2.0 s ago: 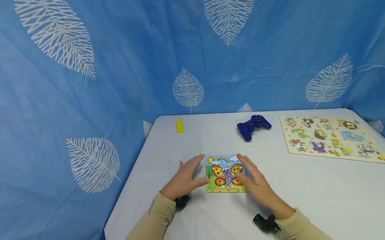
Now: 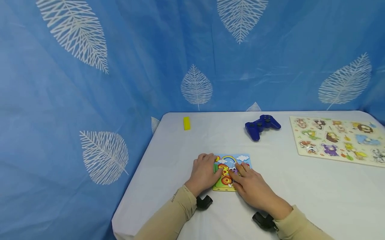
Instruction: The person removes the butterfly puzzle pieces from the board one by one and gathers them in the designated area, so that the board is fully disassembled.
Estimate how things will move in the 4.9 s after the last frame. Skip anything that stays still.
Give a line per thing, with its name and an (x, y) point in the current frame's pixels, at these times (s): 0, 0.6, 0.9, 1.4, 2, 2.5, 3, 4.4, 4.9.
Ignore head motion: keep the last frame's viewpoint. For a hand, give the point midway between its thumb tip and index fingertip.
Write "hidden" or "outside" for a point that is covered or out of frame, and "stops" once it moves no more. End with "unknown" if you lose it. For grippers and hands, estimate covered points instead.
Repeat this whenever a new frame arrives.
sun corner puzzle piece: (220, 160) (220, 160) (220, 160) (220, 160) (220, 161) (221, 159) (219, 156) (169, 157) (169, 159)
left hand: (221, 163) (221, 163) (221, 163) (221, 163) (221, 162) (221, 160) (218, 153) (169, 155) (197, 152)

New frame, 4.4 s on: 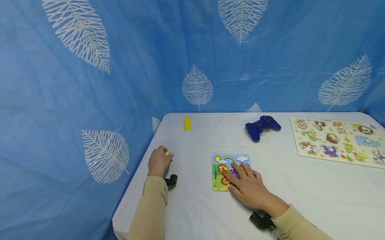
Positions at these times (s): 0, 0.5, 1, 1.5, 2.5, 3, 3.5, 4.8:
rainbow puzzle piece: (230, 159) (230, 159) (230, 159) (230, 159) (231, 159) (231, 158) (232, 159) (186, 155)
left hand: (170, 155) (197, 151) (225, 162) (227, 162) (227, 162) (227, 162) (227, 160) (180, 153)

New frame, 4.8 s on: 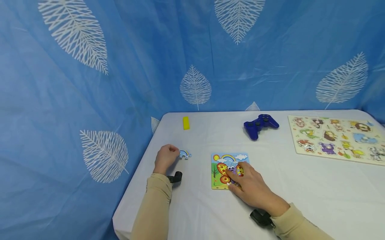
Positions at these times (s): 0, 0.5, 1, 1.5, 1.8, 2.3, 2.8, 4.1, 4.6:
cloud corner puzzle piece: (242, 158) (242, 158) (242, 158) (242, 158) (242, 158) (242, 158) (242, 158) (243, 159) (232, 151)
left hand: (179, 153) (179, 155) (182, 156) (187, 154) (215, 157) (236, 163) (238, 164) (240, 160) (228, 153)

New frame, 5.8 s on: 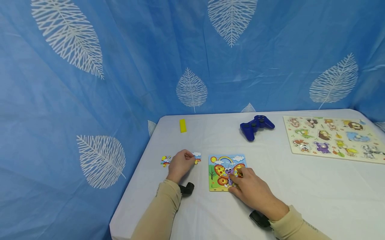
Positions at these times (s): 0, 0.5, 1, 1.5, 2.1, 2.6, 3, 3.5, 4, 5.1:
left hand: (195, 159) (197, 159) (215, 172) (216, 173) (215, 172) (215, 172) (216, 172) (216, 172) (216, 172) (215, 169)
right hand: (231, 184) (231, 184) (234, 185) (235, 176) (233, 181) (232, 181) (232, 181) (229, 180) (229, 182) (230, 184)

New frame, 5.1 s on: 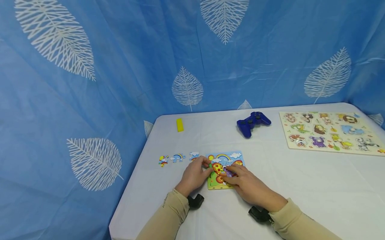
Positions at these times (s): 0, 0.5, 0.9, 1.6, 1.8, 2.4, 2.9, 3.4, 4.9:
yellow wing puzzle piece: (215, 168) (215, 168) (215, 169) (202, 165) (187, 165) (165, 171) stops
left hand: (213, 167) (213, 167) (213, 166) (200, 159) (185, 160) (162, 167) (159, 169) (158, 169) (223, 174)

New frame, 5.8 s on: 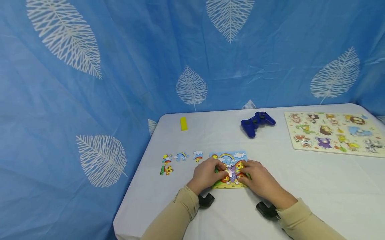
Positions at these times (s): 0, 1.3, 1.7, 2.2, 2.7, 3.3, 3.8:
purple butterfly face puzzle piece: (230, 169) (230, 169) (230, 167) (224, 166) (202, 160) (181, 170) (181, 171)
left hand: (228, 173) (229, 171) (229, 170) (221, 164) (199, 161) (178, 170) (179, 172)

